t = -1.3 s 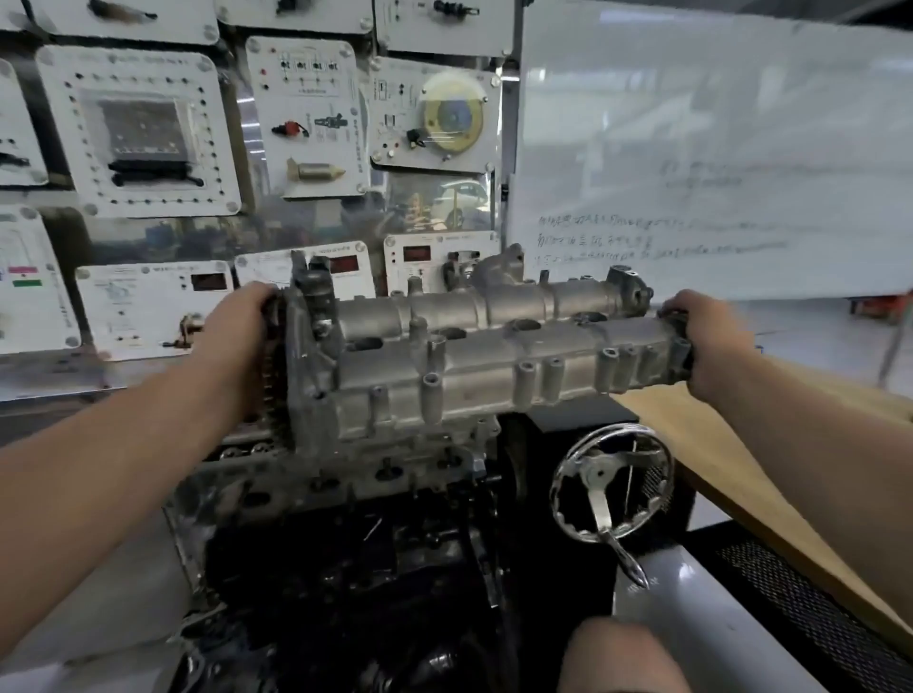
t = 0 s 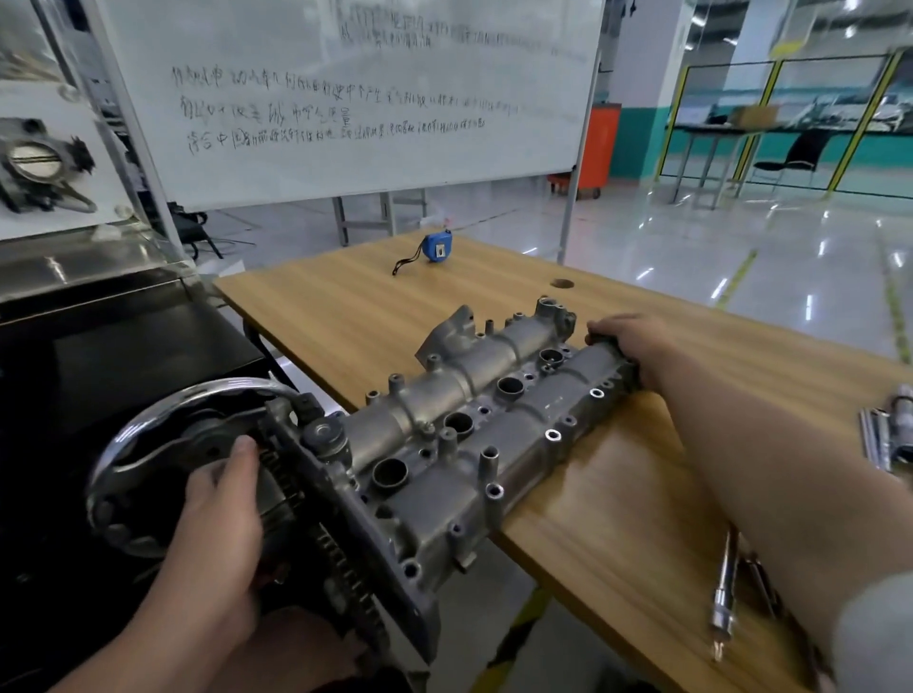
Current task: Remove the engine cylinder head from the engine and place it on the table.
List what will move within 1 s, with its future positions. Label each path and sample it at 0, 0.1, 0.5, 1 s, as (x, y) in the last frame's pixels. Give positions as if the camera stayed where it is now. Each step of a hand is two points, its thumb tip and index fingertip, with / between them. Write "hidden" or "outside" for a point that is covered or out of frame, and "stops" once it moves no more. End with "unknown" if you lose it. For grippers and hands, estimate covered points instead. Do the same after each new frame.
gray metal engine cylinder head: (464, 436) (463, 439) (486, 415) (499, 410)
left hand: (237, 433)/(259, 455) (242, 437)/(265, 454) (290, 410)/(295, 431) (333, 395)/(331, 414)
right hand: (584, 330)/(587, 339) (583, 327)/(584, 339) (591, 310)/(606, 329) (575, 335)/(594, 351)

